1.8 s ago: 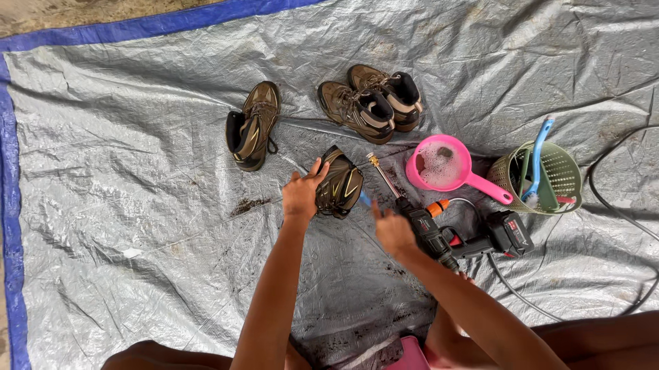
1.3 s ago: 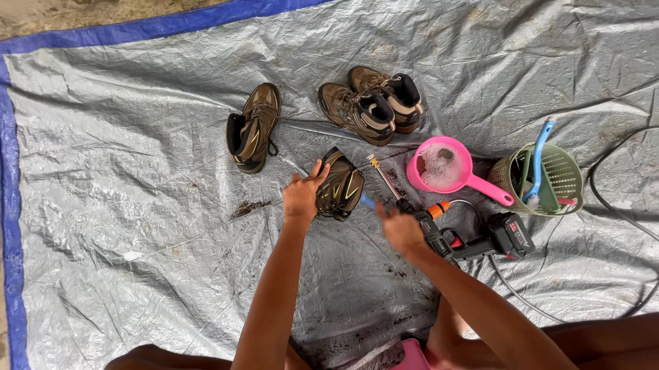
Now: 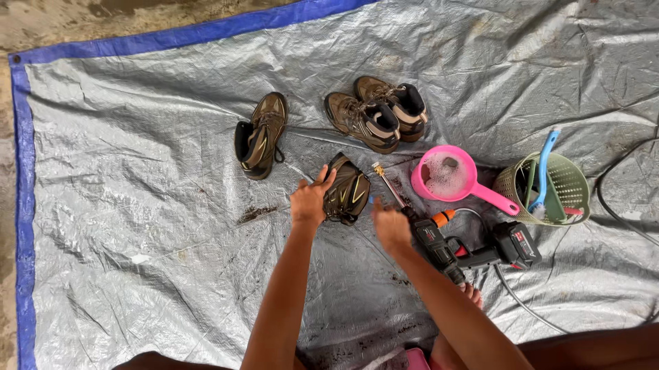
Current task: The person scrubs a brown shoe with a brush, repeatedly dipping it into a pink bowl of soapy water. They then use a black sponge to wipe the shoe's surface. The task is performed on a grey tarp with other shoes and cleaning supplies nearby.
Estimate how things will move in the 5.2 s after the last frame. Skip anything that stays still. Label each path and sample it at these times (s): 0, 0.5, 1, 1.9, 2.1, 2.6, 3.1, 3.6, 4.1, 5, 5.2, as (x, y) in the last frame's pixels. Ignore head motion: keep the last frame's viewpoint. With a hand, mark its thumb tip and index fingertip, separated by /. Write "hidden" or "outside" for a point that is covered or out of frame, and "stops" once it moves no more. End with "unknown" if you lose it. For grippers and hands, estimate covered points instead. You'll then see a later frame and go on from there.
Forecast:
blue scrub brush: (372, 200) (372, 200) (373, 203) (375, 207) (358, 219) (370, 216) (373, 211) (375, 200) (365, 210) (438, 179) (435, 173)
left hand: (311, 210)/(335, 171) (308, 209)/(332, 171) (322, 217)/(332, 174) (326, 216)/(329, 178) (326, 216)/(329, 178) (327, 215)/(331, 177) (368, 208)/(329, 174) (356, 202)/(331, 174) (355, 206)/(331, 173) (367, 206)/(330, 166) (365, 204)/(330, 167)
right hand: (373, 213)/(373, 199) (379, 209)/(379, 197) (379, 222)/(375, 207) (389, 225)/(383, 208) (370, 240)/(363, 221) (387, 239)/(383, 224) (392, 241)/(389, 222) (392, 240)/(390, 217) (379, 243)/(379, 225) (441, 200)/(443, 200) (451, 195)/(455, 198)

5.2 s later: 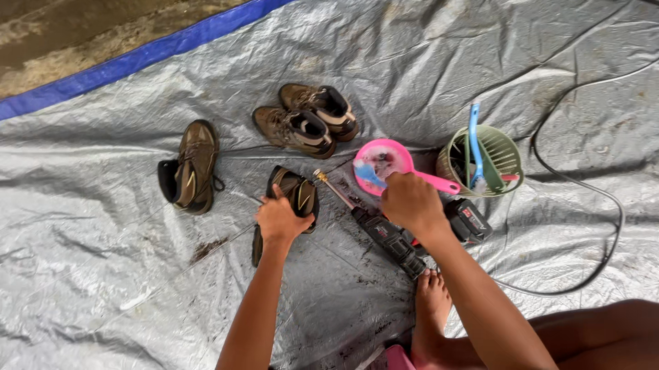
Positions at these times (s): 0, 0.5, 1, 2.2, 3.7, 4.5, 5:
brown hiking shoe: (291, 200) (289, 198) (290, 201) (289, 203) (262, 230) (274, 202) (277, 197)
blue scrub brush: (370, 175) (319, 209) (319, 219) (322, 207) (280, 210) (316, 227) (347, 177)
left hand: (316, 217)/(273, 187) (315, 217)/(276, 188) (315, 220)/(276, 190) (313, 222)/(276, 189) (282, 219)/(275, 234) (302, 239)/(289, 212) (311, 226)/(293, 204)
right hand: (389, 193)/(395, 194) (338, 240)/(328, 212) (339, 242)/(325, 220) (339, 242)/(339, 222) (295, 212)/(295, 206) (311, 228)/(310, 226) (372, 185)/(370, 182)

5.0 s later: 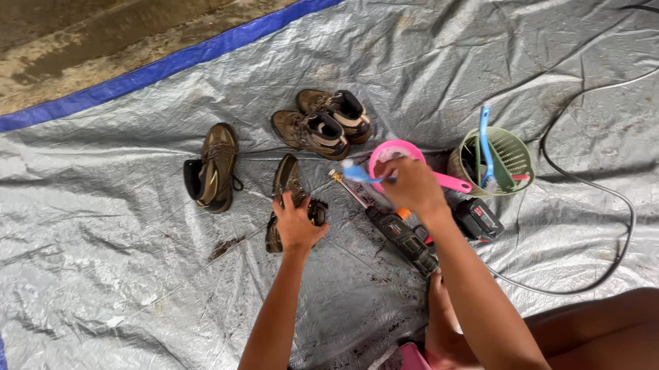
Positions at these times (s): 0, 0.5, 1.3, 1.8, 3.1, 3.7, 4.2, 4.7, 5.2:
brown hiking shoe: (292, 195) (295, 198) (299, 206) (299, 209) (301, 206) stops
blue scrub brush: (360, 175) (389, 173) (331, 237) (338, 237) (329, 253) (325, 244) (325, 242) (330, 236) (335, 226)
left hand: (324, 224)/(308, 202) (322, 222)/(307, 200) (304, 249)/(301, 201) (273, 239)/(296, 198) (287, 256)/(296, 196) (289, 256)/(296, 196) stops
right hand: (385, 182)/(382, 179) (403, 185)/(406, 182) (326, 239)/(324, 233) (336, 239)/(333, 236) (327, 257)/(324, 254) (330, 256)/(325, 251) (331, 254)/(329, 251) (335, 249)/(333, 246) (340, 239)/(337, 237)

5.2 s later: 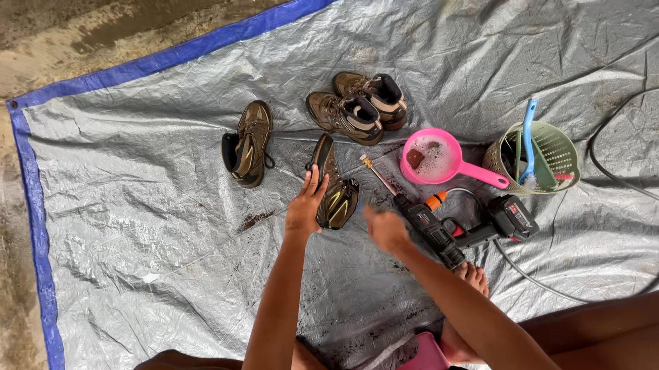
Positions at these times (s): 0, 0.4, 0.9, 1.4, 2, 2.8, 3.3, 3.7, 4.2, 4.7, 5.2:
brown hiking shoe: (334, 185) (332, 183) (329, 180) (331, 182) (330, 184) (333, 184) (332, 183) (332, 183) (332, 182) (333, 180) (317, 182)
blue scrub brush: (362, 210) (362, 209) (363, 209) (363, 209) (366, 205) (362, 210) (357, 219) (360, 211) (355, 221) (359, 218) (353, 210)
left hand: (319, 232)/(329, 175) (352, 221)/(328, 174) (357, 215)/(323, 173) (352, 218)/(324, 175) (346, 222)/(325, 179) (351, 221)/(327, 178) (357, 222)/(326, 180) (350, 223)/(327, 179) (349, 222)/(328, 179) (349, 220)/(328, 176) (347, 204)/(298, 175)
right hand: (366, 223)/(363, 220) (363, 238)/(354, 230) (360, 227)/(353, 219) (369, 213)/(361, 206) (369, 208)/(364, 201) (366, 221)/(363, 214) (363, 226)/(354, 217) (365, 221)/(361, 216) (363, 229)/(357, 223) (371, 236)/(361, 221) (360, 222)/(361, 219)

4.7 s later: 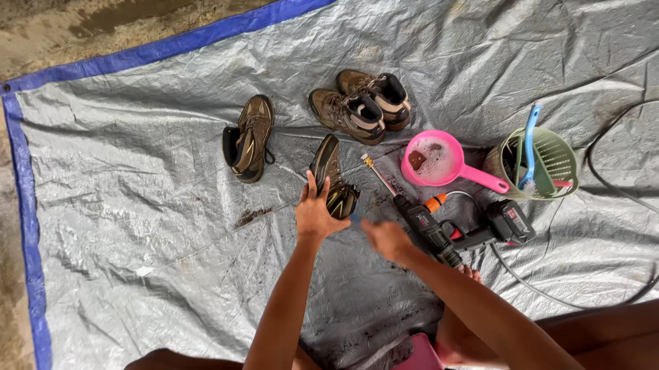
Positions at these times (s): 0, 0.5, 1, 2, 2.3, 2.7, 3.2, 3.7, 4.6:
brown hiking shoe: (333, 180) (316, 181) (316, 181) (316, 183) (317, 182) (318, 183) (323, 184) stops
blue scrub brush: (356, 219) (351, 211) (348, 228) (349, 205) (349, 203) (350, 209) (351, 221) (348, 221) (347, 227)
left hand: (346, 221)/(327, 175) (345, 205)/(297, 174) (344, 209)/(301, 175) (343, 211)/(303, 175) (344, 211)/(303, 174) (343, 213)/(304, 174) (344, 218)/(311, 175) (310, 235)/(313, 178) (315, 237)/(313, 179)
right hand: (367, 237)/(358, 222) (357, 223)/(358, 220) (356, 250)/(352, 244) (354, 235)/(353, 225) (361, 231)/(359, 220) (363, 229)/(359, 216) (366, 231)/(354, 221) (354, 229)/(346, 218) (353, 235)/(349, 227)

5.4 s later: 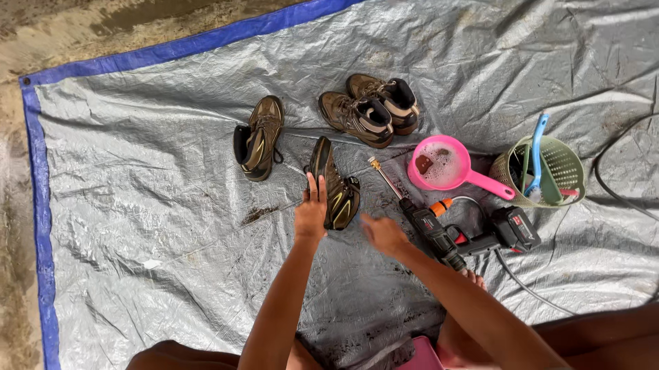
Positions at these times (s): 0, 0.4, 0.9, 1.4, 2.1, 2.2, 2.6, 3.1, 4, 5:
blue scrub brush: (358, 217) (357, 220) (357, 221) (368, 208) (362, 224) (360, 224) (365, 210) (354, 230) (355, 230) (392, 178)
left hand: (322, 235)/(322, 177) (323, 234)/(322, 177) (323, 236)/(322, 177) (324, 236)/(322, 177) (323, 236)/(322, 177) (323, 236)/(323, 177) (323, 236)/(322, 177) (322, 237)/(321, 176) (319, 225)/(321, 175) (364, 220)/(323, 173)
right hand: (365, 229)/(357, 218) (368, 223)/(360, 215) (361, 233)/(359, 227) (373, 212)/(369, 207) (364, 231)/(360, 222) (369, 233)/(360, 222) (369, 219)/(365, 209) (358, 241)/(358, 234) (358, 248)/(358, 238) (414, 190)/(420, 187)

